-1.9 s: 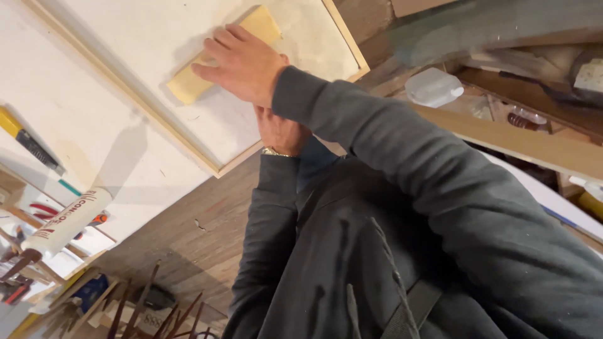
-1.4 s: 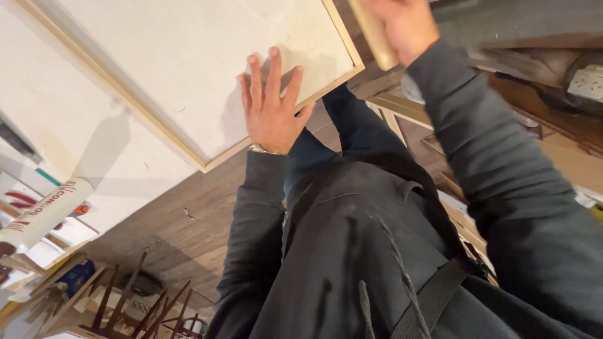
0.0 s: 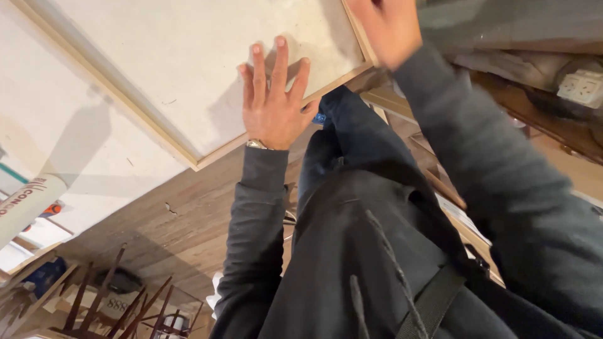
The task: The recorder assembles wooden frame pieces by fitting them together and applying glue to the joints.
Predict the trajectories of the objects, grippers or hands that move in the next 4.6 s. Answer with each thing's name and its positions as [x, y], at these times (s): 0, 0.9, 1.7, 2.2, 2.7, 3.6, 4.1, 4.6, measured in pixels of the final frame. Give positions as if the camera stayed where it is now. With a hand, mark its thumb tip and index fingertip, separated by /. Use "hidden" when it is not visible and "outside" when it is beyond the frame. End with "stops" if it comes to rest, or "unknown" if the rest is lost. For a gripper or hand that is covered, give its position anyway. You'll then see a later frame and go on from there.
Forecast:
yellow wooden sanding block: [363, 33] [371, 16] [378, 33] [376, 41] [363, 8] outside outside [383, 27]
right hand: [363, 24]/[361, 7] outside [378, 42]/[376, 4] [375, 51]/[379, 15] [364, 19]/outside outside [370, 1]/outside [391, 19]/outside

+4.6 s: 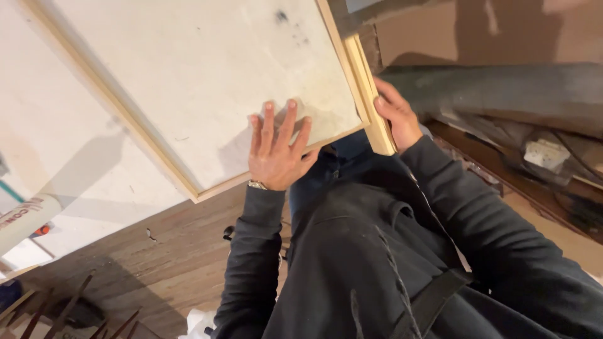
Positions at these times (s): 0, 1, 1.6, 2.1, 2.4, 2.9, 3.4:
yellow wooden sanding block: [369, 96] [155, 168] [106, 200] stops
thin rectangular wooden frame: [203, 80] [241, 95] [239, 98] [230, 65] [226, 61] [152, 128] [59, 17]
left hand: [313, 142]/[306, 116] [303, 136]/[294, 115] [321, 140]/[314, 123] [167, 106]/[129, 97] [141, 113]/[129, 103] [29, 110]/[22, 96] [32, 1]/outside
right hand: [375, 91]/[364, 67] [164, 176]/[134, 179] [300, 128]/[306, 107] [426, 93]/[380, 95] [439, 111]/[398, 98] outside/[432, 282] [260, 187]/[243, 139]

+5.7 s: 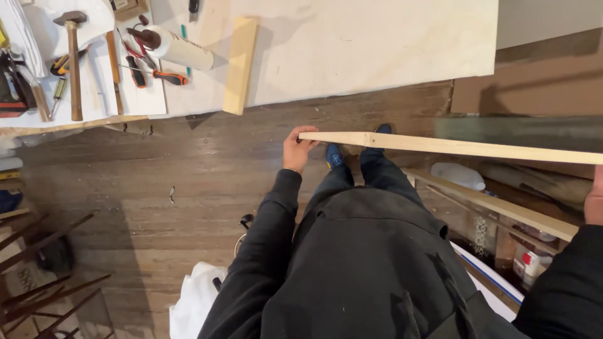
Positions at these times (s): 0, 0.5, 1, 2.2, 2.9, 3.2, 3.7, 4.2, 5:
thin rectangular wooden frame: [443, 145] [448, 138] [379, 137] [372, 131] [374, 125] [388, 125] [392, 126] [367, 137] [253, 142]
left hand: [311, 134]/[313, 127] [301, 128]/[298, 115] [284, 122]/[279, 109] [302, 118]/[304, 108] [300, 125]/[300, 119] [306, 126]/[306, 117] [324, 133]/[322, 121] [297, 142]/[295, 130] [273, 156]/[269, 145]

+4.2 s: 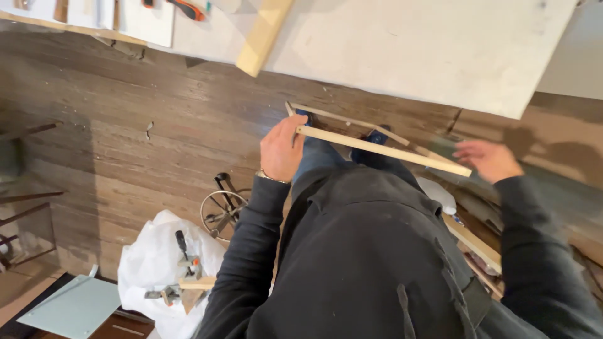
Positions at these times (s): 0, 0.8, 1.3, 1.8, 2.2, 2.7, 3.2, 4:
thin rectangular wooden frame: [379, 144] [253, 119] [372, 151] [458, 135] [456, 139] [456, 138] [456, 140] [459, 142]
white glue bottle with brown nozzle: [226, 4] [226, 4] [321, 40] [505, 111] [470, 109] [469, 109] [466, 112] [471, 119]
left hand: [302, 130]/[303, 117] [272, 139]/[271, 127] [321, 132]/[325, 118] [373, 131]/[366, 113] stops
right hand: [472, 156]/[459, 143] outside unknown

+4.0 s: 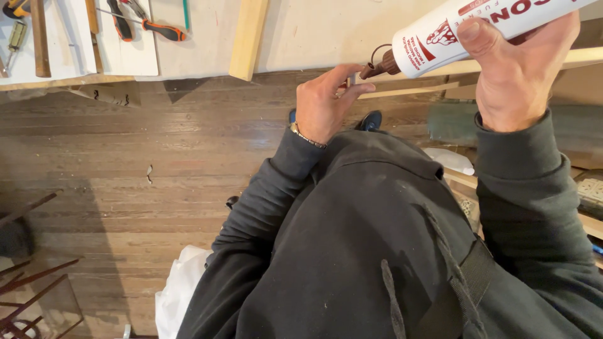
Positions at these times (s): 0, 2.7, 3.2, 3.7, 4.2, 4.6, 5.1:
thin rectangular wooden frame: [462, 73] [455, 79] [492, 54] [489, 51] [493, 53] [485, 65] [466, 82]
white glue bottle with brown nozzle: [476, 25] hidden hidden hidden hidden hidden outside
left hand: [373, 85]/[359, 67] [365, 96]/[362, 77] [375, 83]/[374, 64] [382, 84]/[371, 61] [375, 86]/[366, 64] [374, 90]/[365, 70] [337, 102]/[333, 85]
right hand: [468, 33]/[497, 8] outside/[470, 18] [360, 123]/[388, 64] [447, 100]/[430, 65] [488, 94]/[468, 125] [542, 88]/[472, 140] [537, 95]/[513, 61]

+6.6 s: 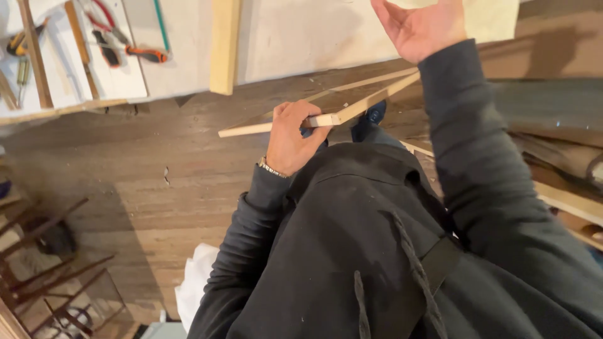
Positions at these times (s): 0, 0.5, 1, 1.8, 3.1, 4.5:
thin rectangular wooden frame: [339, 105] [315, 116] [373, 106] [405, 101] [400, 100] [400, 92]
left hand: [329, 125]/[321, 114] [330, 140]/[327, 122] [358, 127]/[351, 108] [372, 118]/[368, 95] [368, 116]/[367, 93] [357, 121]/[352, 101]

